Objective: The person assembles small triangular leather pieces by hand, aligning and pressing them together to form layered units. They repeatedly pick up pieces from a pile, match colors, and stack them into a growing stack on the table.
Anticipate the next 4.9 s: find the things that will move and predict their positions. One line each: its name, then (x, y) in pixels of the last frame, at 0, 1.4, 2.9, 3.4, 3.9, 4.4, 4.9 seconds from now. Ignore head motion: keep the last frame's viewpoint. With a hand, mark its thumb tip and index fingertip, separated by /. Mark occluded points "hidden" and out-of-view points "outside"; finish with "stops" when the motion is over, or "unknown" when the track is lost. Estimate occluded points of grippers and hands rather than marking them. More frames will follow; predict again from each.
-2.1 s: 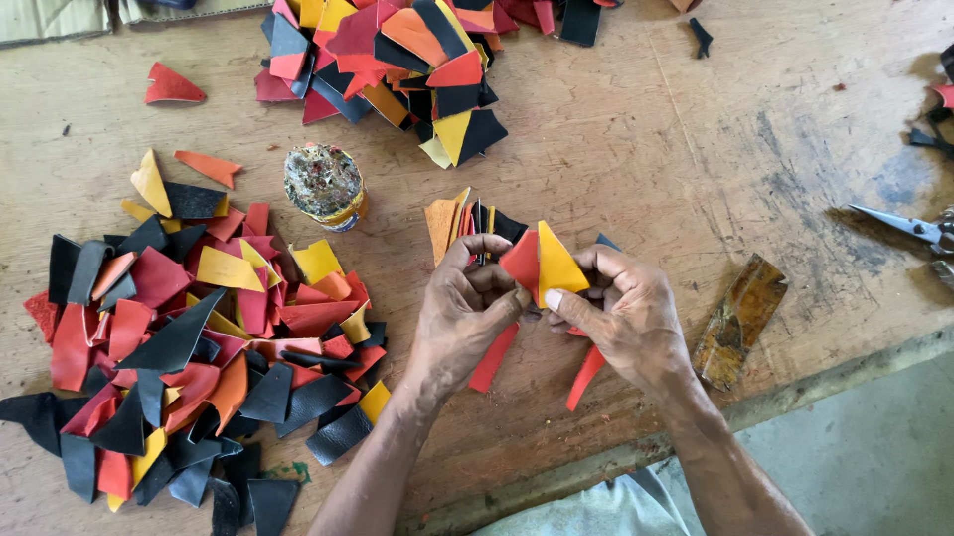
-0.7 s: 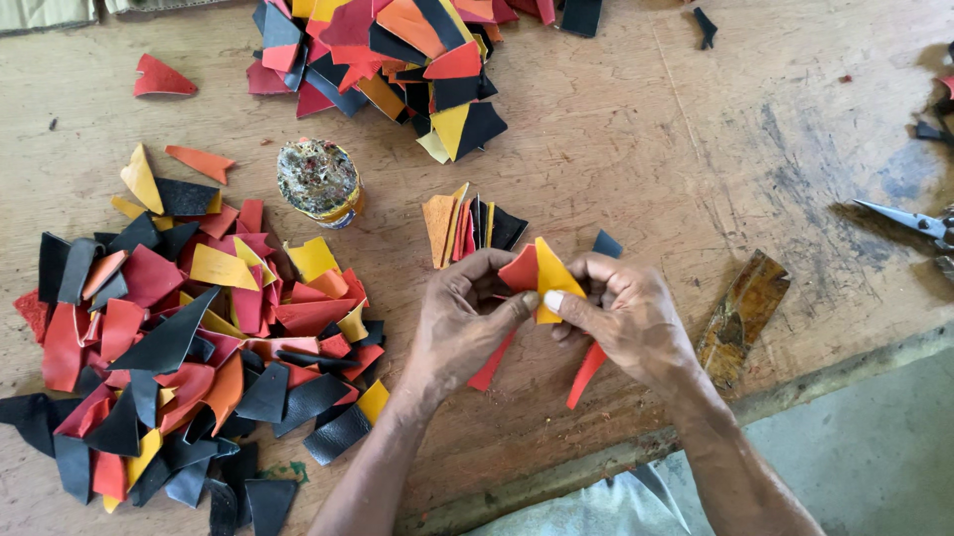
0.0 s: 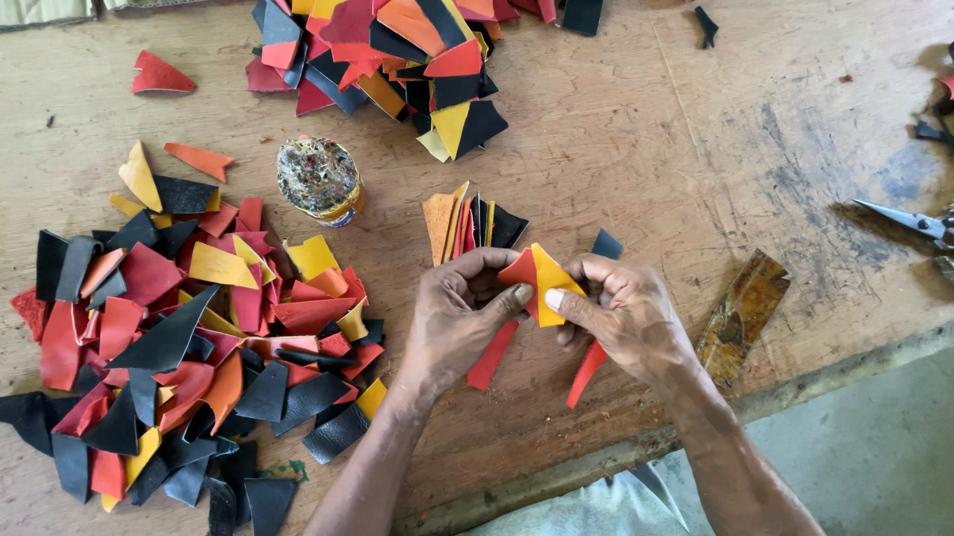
joined red and yellow leather piece: (540, 281) (546, 302) (548, 312) (551, 302) (538, 301) (535, 290) (527, 292)
left hand: (528, 290)/(529, 261) (523, 283)/(518, 256) (527, 284)/(531, 280) (531, 289)/(534, 262) (523, 286)/(526, 259) (535, 282)/(530, 281) (465, 242)/(494, 248)
right hand: (548, 296)/(543, 292) (552, 285)/(552, 276) (549, 283)/(550, 278) (556, 284)/(551, 277) (540, 295)/(539, 291) (522, 334)/(525, 293) (533, 329)/(531, 296)

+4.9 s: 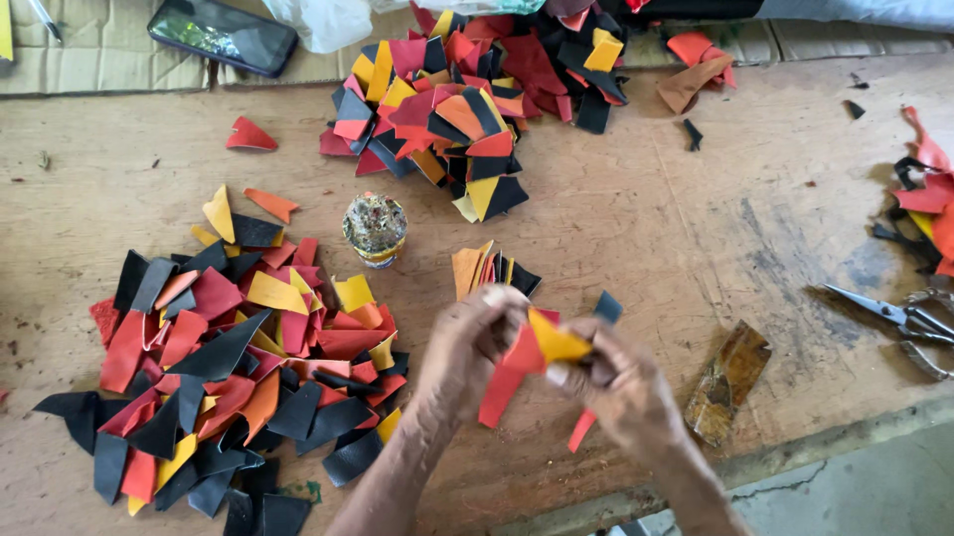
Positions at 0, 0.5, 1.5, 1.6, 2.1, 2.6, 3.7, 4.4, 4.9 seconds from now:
joined red and yellow leather piece: (546, 341) (519, 155) (520, 123) (514, 123) (499, 183) (500, 191) stops
stack of multicolored leather triangles: (492, 271) (492, 271) (492, 271) (492, 271) (492, 271) (501, 285) stops
black leather triangle: hidden hidden hidden hidden hidden hidden (536, 317) (596, 300) (610, 323)
left hand: (496, 295)/(519, 302) (463, 288)/(471, 284) (503, 304)/(505, 299) (504, 309)/(498, 278) (489, 298)/(486, 276) (507, 323)/(495, 268) (539, 334)/(530, 296) (513, 342)/(530, 302) (476, 295)/(478, 269)
right hand: (549, 375)/(548, 346) (572, 228)/(558, 200) (526, 183)/(511, 148) (524, 185)/(526, 140) (522, 193)/(513, 180) (540, 313)/(540, 282) (548, 323)/(546, 310) (609, 296)/(602, 291) (628, 332)/(628, 313)

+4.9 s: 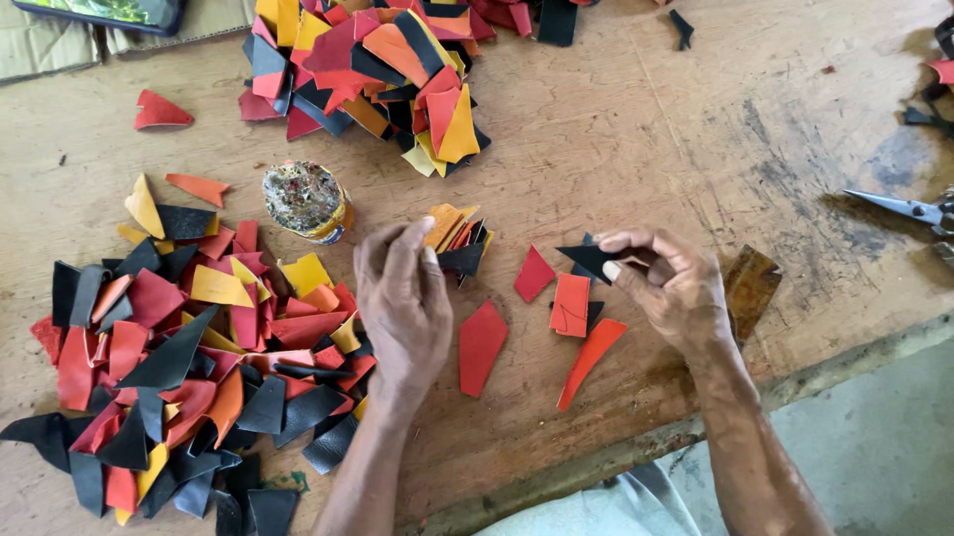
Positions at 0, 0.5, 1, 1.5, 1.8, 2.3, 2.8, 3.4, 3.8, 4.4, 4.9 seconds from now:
stack of multicolored leather triangles: (458, 241) (458, 241) (458, 241) (458, 241) (458, 241) (458, 241) (458, 241) (458, 241) (456, 241) (469, 245) (477, 253)
black leather triangle: (590, 261) (607, 253) (605, 251) (607, 245) (630, 262) (594, 293) (558, 308) (572, 299) (580, 295) (572, 309) (569, 304)
red rectangular leather piece: (569, 305) (569, 305) (539, 328) (524, 333) (524, 333) (524, 333) (524, 333) (525, 333) (523, 344) stops
left hand: (428, 249)/(424, 220) (536, 306)/(541, 275) (542, 362)/(561, 280) (502, 281)/(504, 260) (469, 258)/(458, 232) (440, 252)/(433, 234) (455, 260)/(457, 242) (516, 352)/(525, 304) (467, 285)/(457, 241) (507, 298)/(494, 295) (477, 295)/(472, 243)
right hand: (610, 268)/(609, 248) (626, 262)/(627, 247) (627, 261)/(626, 244) (627, 262)/(631, 245) (638, 268)/(648, 245) (604, 300)/(599, 276) (566, 313)/(559, 292) (589, 304)/(580, 280) (594, 297)/(585, 273) (588, 309)/(574, 285) (565, 291)/(563, 272)

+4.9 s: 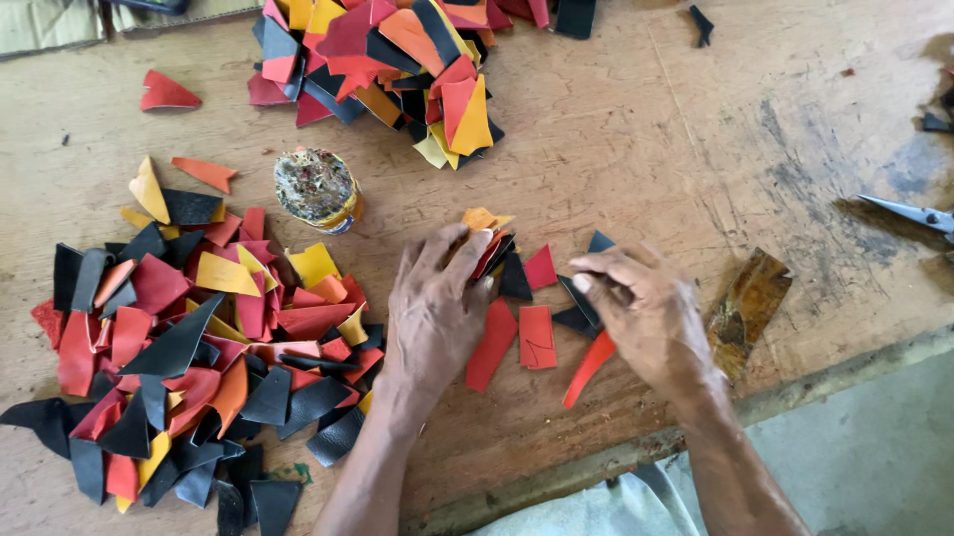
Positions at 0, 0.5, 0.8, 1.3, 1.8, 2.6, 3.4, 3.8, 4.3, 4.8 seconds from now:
stack of multicolored leather triangles: (489, 244) (488, 247) (476, 234) (496, 271) (481, 259) (448, 246) stops
black leather triangle: (580, 299) hidden hidden hidden (590, 304) hidden (605, 290) (600, 282) (625, 264) (585, 290)
yellow leather triangle: hidden hidden (479, 216) (516, 257) (566, 244) (556, 266) (536, 280) (534, 290) (535, 308) (531, 287)
dark gray pointed leather piece: hidden hidden hidden hidden (485, 245) (454, 231) stops
left hand: (487, 287)/(484, 233) (479, 289)/(487, 236) (442, 249)/(444, 222) (490, 274)/(488, 238) (464, 248)/(470, 231) (532, 296)/(517, 241) (531, 303)/(531, 266) (538, 311)/(537, 283) (543, 318)/(543, 310) (537, 310)/(536, 289)
right hand: (577, 286)/(575, 267) (522, 298)/(521, 248) (526, 292)/(530, 242) (522, 274)/(523, 230) (576, 252)/(590, 236) (573, 281)/(586, 247) (606, 305)/(609, 287) (606, 300)/(601, 269) (628, 278)/(621, 267) (587, 304)/(587, 280)

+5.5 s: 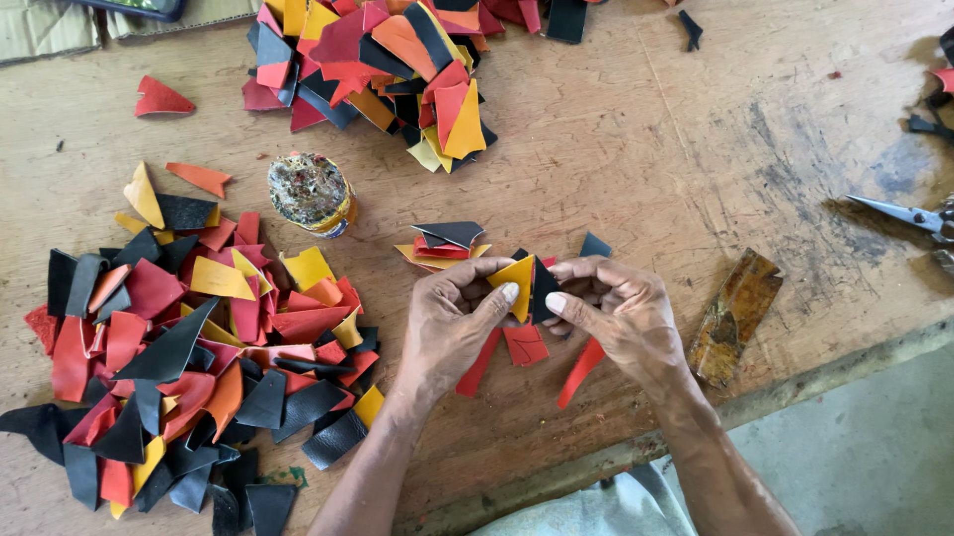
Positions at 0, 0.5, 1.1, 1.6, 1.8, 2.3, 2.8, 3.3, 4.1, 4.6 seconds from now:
black leather triangle: (544, 290) (541, 286) (540, 287) (546, 305) (544, 307) (545, 315) (546, 302) (555, 313) (550, 310) (543, 300)
yellow leather triangle: (516, 284) (514, 280) (514, 281) (517, 301) (519, 306) (518, 313) (517, 296) (521, 302) (521, 302) (516, 293)
left hand: (512, 286)/(516, 263) (511, 287)/(514, 264) (511, 286)/(516, 262) (520, 292)/(528, 275) (516, 285)/(529, 280) (517, 288)/(529, 290) (522, 296)/(532, 273) (526, 303)/(537, 277) (524, 300)/(534, 275) (521, 292)/(530, 268)
right hand: (555, 301)/(552, 275) (553, 296)/(548, 269) (551, 296)/(546, 269) (545, 288)/(541, 280) (543, 288)/(540, 286) (538, 293)/(542, 295) (550, 290)/(545, 289) (555, 298)/(551, 296) (548, 297)/(548, 294) (544, 301)/(539, 286)

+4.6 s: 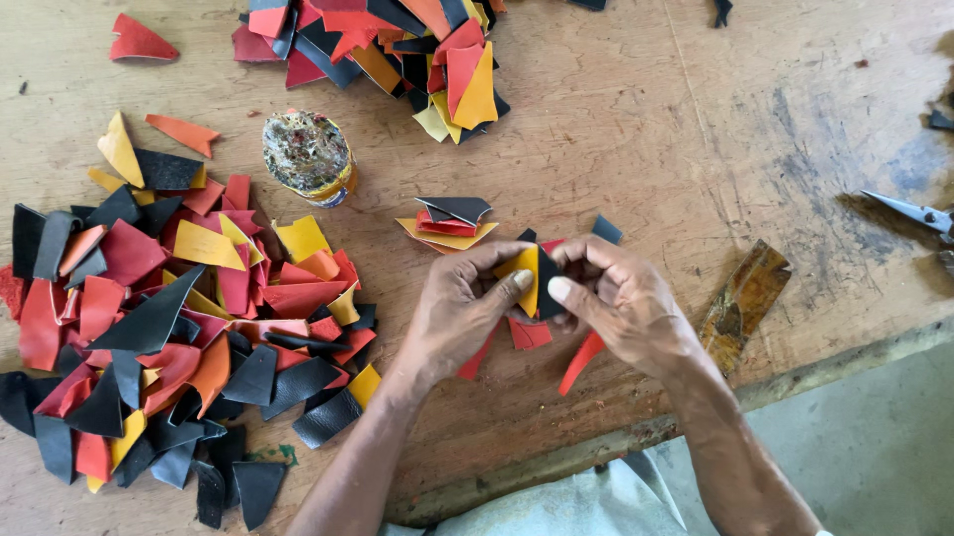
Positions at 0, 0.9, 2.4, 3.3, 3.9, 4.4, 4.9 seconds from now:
black leather triangle: (550, 286) (553, 270) (554, 297) (544, 287) (564, 299) (452, 80) (436, 89)
yellow leather triangle: (523, 277) (517, 259) (530, 291) (510, 276) (523, 311) (441, 46) (443, 51)
left hand: (528, 277)/(538, 251) (529, 281)/(532, 241) (528, 274)/(532, 263) (524, 275)/(518, 259) (479, 256)/(484, 229) (399, 203)/(400, 193) (440, 249)/(443, 198)
right hand: (553, 287)/(547, 271) (552, 292)/(546, 262) (550, 276)/(544, 270) (538, 311)/(535, 287) (556, 332)/(554, 308) (571, 159)/(550, 120) (575, 239)/(562, 222)

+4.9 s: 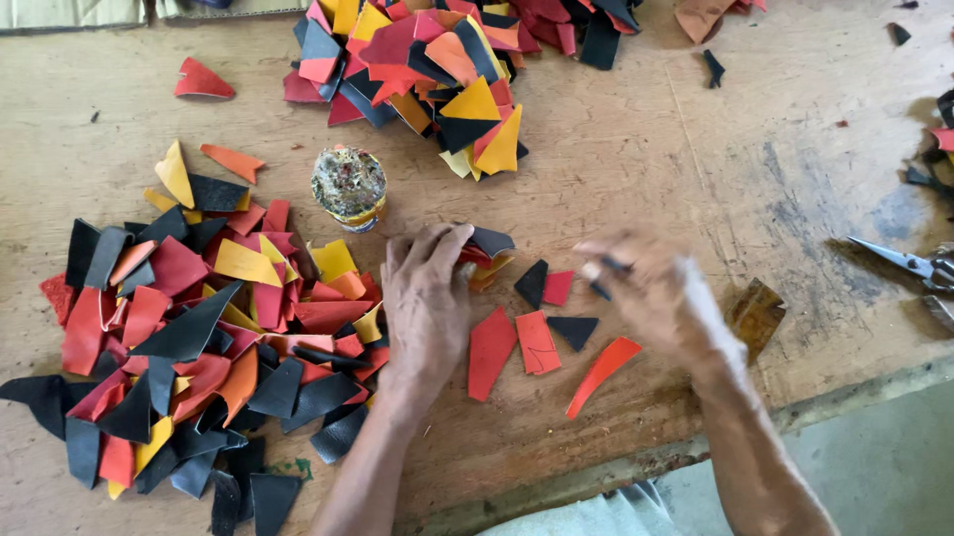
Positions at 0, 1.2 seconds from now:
small black leather wedge: (532, 283) (573, 249)
right hand: (584, 268)/(572, 253) (593, 262)/(587, 236)

